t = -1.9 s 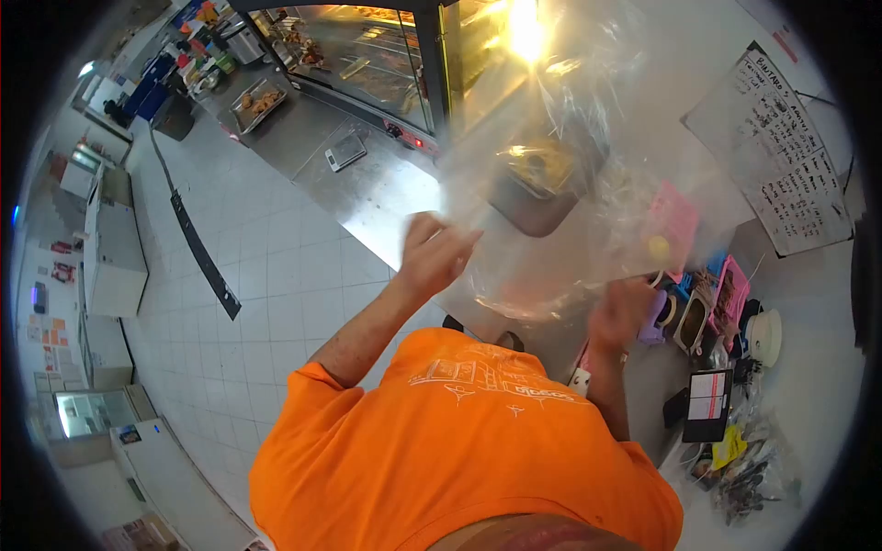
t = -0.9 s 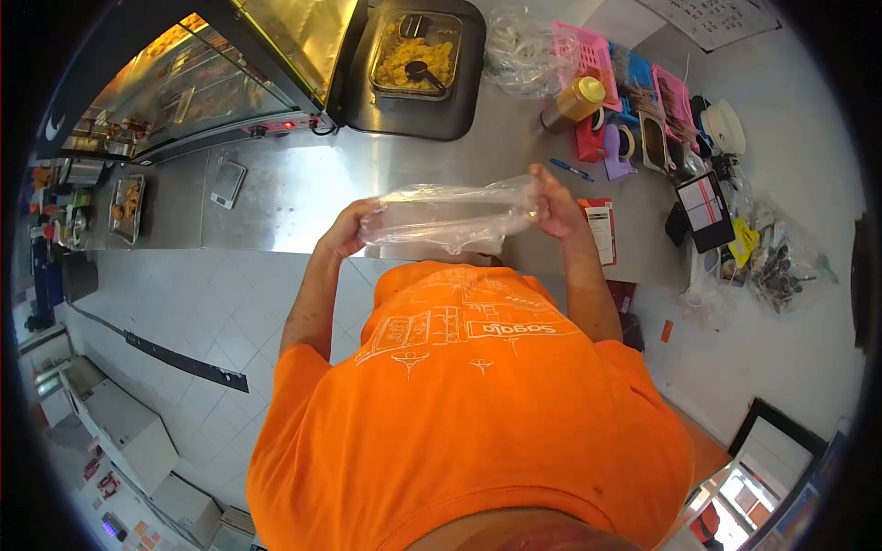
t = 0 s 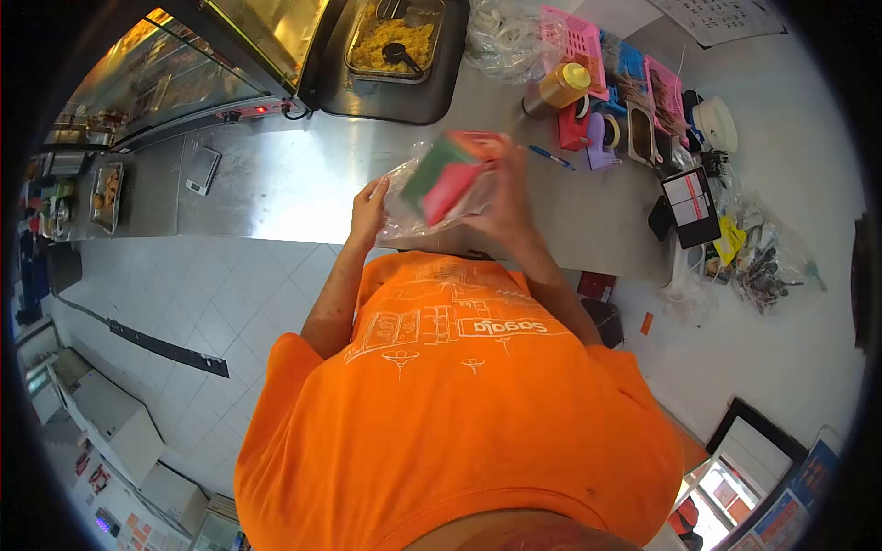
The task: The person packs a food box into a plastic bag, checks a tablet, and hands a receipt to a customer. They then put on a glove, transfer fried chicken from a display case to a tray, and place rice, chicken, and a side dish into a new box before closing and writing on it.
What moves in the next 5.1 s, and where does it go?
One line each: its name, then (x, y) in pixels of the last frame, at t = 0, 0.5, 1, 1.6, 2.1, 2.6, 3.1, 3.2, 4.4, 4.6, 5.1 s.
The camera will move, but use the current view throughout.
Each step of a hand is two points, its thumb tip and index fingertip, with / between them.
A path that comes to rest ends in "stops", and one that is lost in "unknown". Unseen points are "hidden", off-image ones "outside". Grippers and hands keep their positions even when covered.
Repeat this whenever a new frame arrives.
clear plastic bag: (416, 204) (437, 215) (447, 188) (457, 165) (435, 163) (567, 147) (529, 106) (508, 131) (553, 193) (554, 198) (566, 202)
red and white food box: (452, 176) (439, 193) (464, 190) (465, 192) (462, 201) (604, 195) (549, 143) (532, 158) (560, 204) (558, 205) (574, 208)
left hand: (385, 181)/(389, 180) (402, 215)/(393, 200) (376, 188)/(362, 171) (404, 221)/(362, 167) (462, 195)/(470, 157) (585, 113)/(591, 123) (548, 100)/(533, 99) (527, 127)/(514, 119) (558, 202)/(548, 203) (557, 210)/(549, 211) (564, 212)/(568, 204)
right hand: (461, 211)/(492, 149) (459, 214)/(443, 168) (535, 165)/(543, 159) (546, 192)/(562, 148) (449, 181)/(447, 165) (600, 227)/(623, 214) (681, 204)/(691, 197) (687, 209)/(699, 202) (655, 134)/(653, 133) (655, 132)/(652, 132) (614, 181)/(612, 180)

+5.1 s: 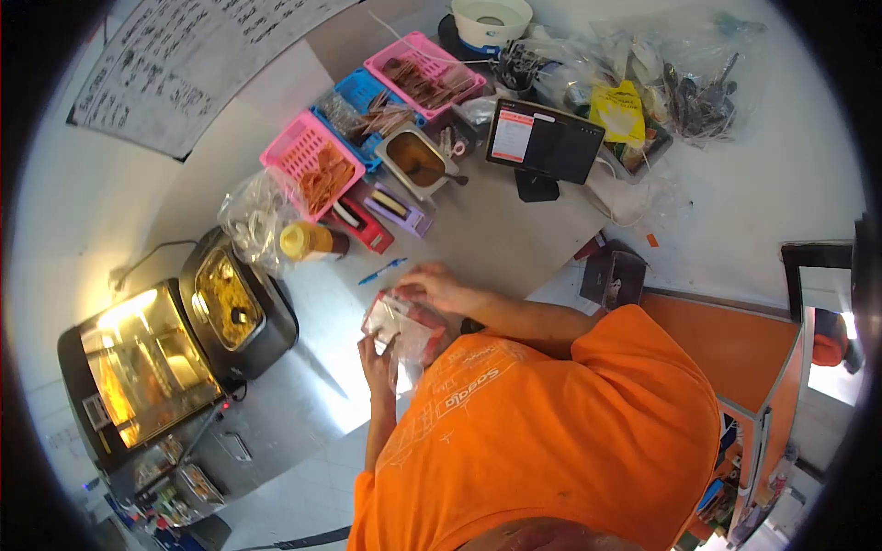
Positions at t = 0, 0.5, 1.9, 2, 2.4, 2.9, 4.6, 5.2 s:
clear plastic bag: (394, 331) (384, 332) (374, 338) (374, 339) (375, 338) (373, 336) (370, 362) (370, 362)
red and white food box: (407, 325) (408, 328) (403, 332) (402, 331) (405, 330) (400, 327) (381, 329) (381, 329)
white paper receipt: hidden hidden hidden hidden hidden hidden (782, 400) (393, 391)
left hand: (393, 348)/(393, 335) (394, 349)/(394, 346) (391, 348)/(399, 345) (392, 348)/(401, 346) (393, 347)/(402, 346) (388, 349)/(397, 345) (644, 427)/(653, 406) (388, 385)/(391, 375)
right hand: (405, 275)/(404, 275) (406, 325)/(406, 324) (393, 345)/(399, 341) (392, 344)/(397, 340) (389, 335)/(396, 333) (403, 346)/(409, 340) (784, 397)/(781, 393) (422, 231)/(423, 228)

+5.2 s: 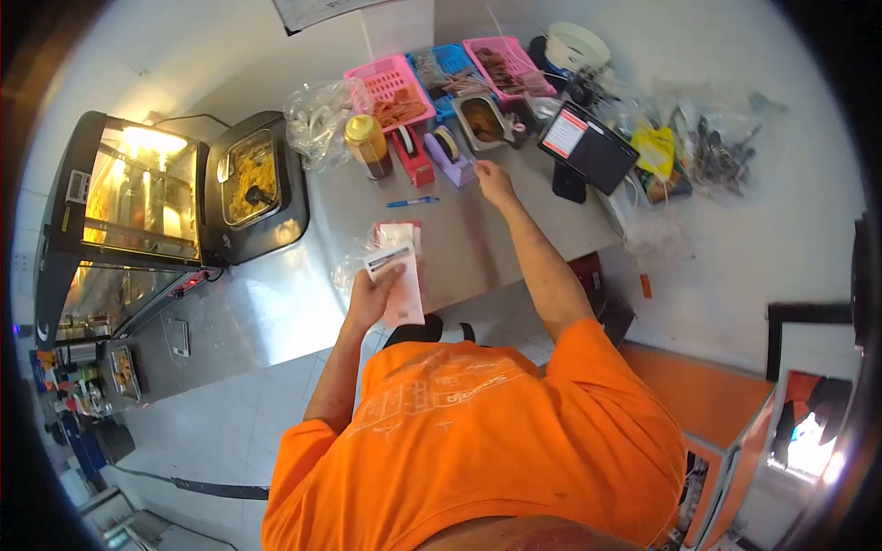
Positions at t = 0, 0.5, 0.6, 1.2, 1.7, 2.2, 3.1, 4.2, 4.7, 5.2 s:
clear plastic bag: (367, 259) (367, 259) (367, 259) (367, 259) (367, 259) (367, 259) (381, 262) (740, 371) (772, 454) hidden
red and white food box: (398, 241) (398, 241) (398, 241) (398, 241) (398, 241) (398, 241) (410, 260) (725, 377) (769, 454) hidden
white paper receipt: (397, 285) (415, 257) (419, 252) (402, 268) (410, 260) (408, 262) (420, 247) (745, 381) (776, 451) hidden
left hand: (401, 267)/(405, 262) (419, 236)/(419, 235) (425, 229)/(422, 227) (401, 281)/(397, 282) (414, 288)/(416, 285) (406, 293)/(416, 297) (392, 261)/(396, 259) (747, 392)/(753, 357) (628, 417)/(640, 399) (299, 488)/(299, 474)
right hand: (474, 166)/(473, 168) (475, 189)/(478, 185) (469, 189)/(469, 190) (404, 223)/(418, 213) (469, 166)/(470, 168) (475, 207)/(476, 213) (460, 318)/(461, 321) (718, 411)/(732, 396) (777, 454)/(779, 446) (569, 368)/(580, 353)

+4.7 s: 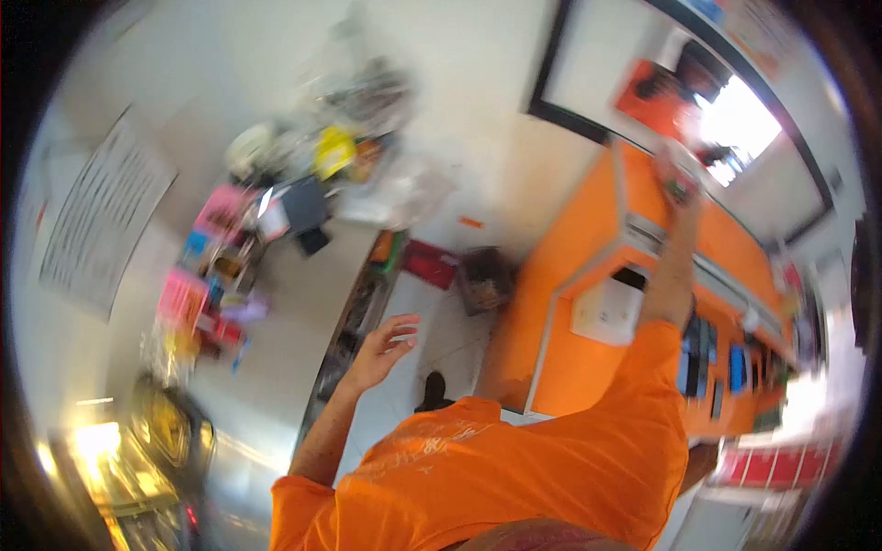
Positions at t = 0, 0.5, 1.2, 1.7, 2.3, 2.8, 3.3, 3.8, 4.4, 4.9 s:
left hand: (413, 345)/(415, 321) outside outside unknown
right hand: (685, 163)/(680, 158) (352, 359)/(353, 342) outside outside unknown

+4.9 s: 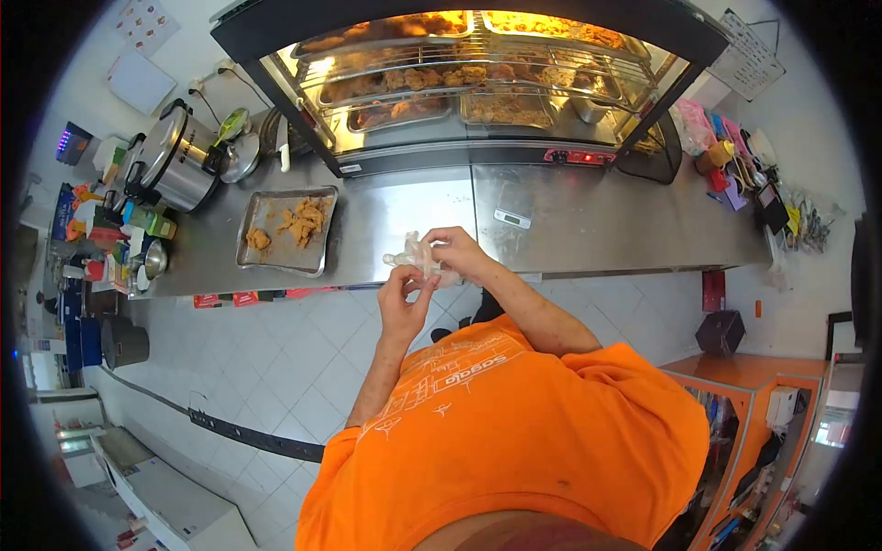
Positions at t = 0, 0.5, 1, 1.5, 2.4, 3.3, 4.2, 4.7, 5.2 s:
metal baking tray: (287, 230) (287, 230) (287, 230) (287, 230) (287, 230) (435, 225) stops
round piece of fried chicken: (258, 240) (258, 240) (258, 240) (258, 240) (258, 240) (258, 240) (404, 228) (400, 212) (430, 93)
sliding glass display door: (379, 90) (379, 90) (379, 90) (379, 90) (379, 90) (379, 90) (364, 85) (368, 75) (420, 43)
left hand: (430, 278)/(417, 272) (433, 268)/(429, 249) (464, 240)/(449, 215) (491, 265)/(480, 240) (387, 288)/(372, 281) (365, 267)/(356, 270) (333, 112)/(298, 103) (349, 102)/(308, 95) (325, 209)/(300, 187)
right hand: (425, 250)/(428, 247) (444, 205)/(415, 218) (458, 187)/(444, 187) (489, 178)/(474, 181) (364, 251)/(349, 235) (477, 240)/(483, 227) (378, 232)/(382, 209) (376, 207)/(386, 191) (396, 97)/(422, 92)

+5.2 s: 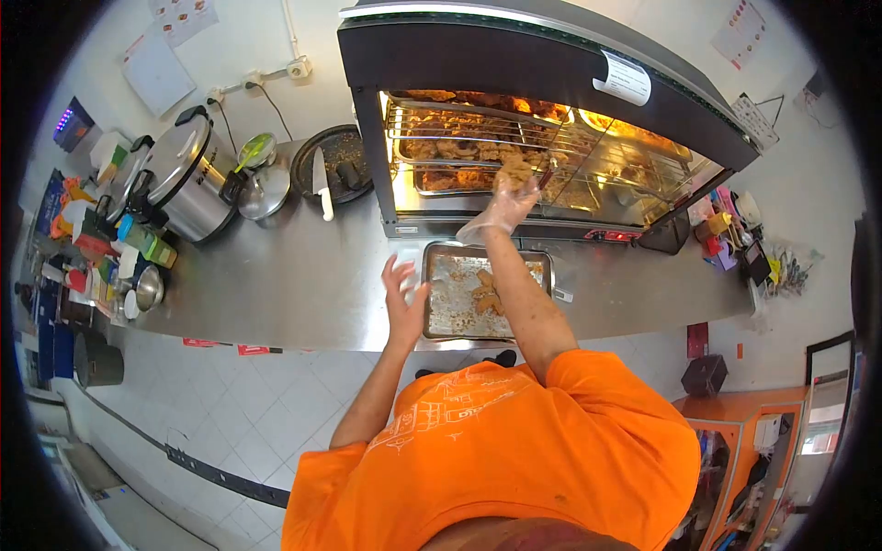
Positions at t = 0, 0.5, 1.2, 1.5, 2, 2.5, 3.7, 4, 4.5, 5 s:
round piece of fried chicken: (517, 171) (518, 152) (539, 166) hidden hidden hidden hidden hidden hidden hidden
handful of fried chicken strips: (489, 287) (489, 287) (489, 287) (489, 287) (489, 287) (489, 287) (524, 279) (537, 273) (577, 258) (577, 260)
sliding glass display door: (613, 168) (613, 168) (613, 168) (576, 169) (474, 160) stops
sliding glass display door: (634, 172) (634, 172) (634, 172) (634, 172) (628, 178) (613, 181) (557, 167) stops
left hand: (428, 287)/(397, 256) (400, 348)/(384, 329) (409, 343)/(402, 329) (442, 329)/(439, 314) (495, 323)/(487, 313) (518, 328)/(508, 319) (474, 362)/(465, 355) (479, 346)/(471, 339) (487, 336)/(481, 329) (485, 343)/(479, 336)
right hand: (502, 176)/(524, 174) (512, 146)/(534, 144) (530, 178)/(555, 170) (496, 207)/(507, 177) (679, 199)/(690, 199) (664, 199)/(665, 189) (513, 300)/(500, 285) (518, 292)/(511, 277) (560, 250)/(545, 253) (560, 250)/(545, 253)

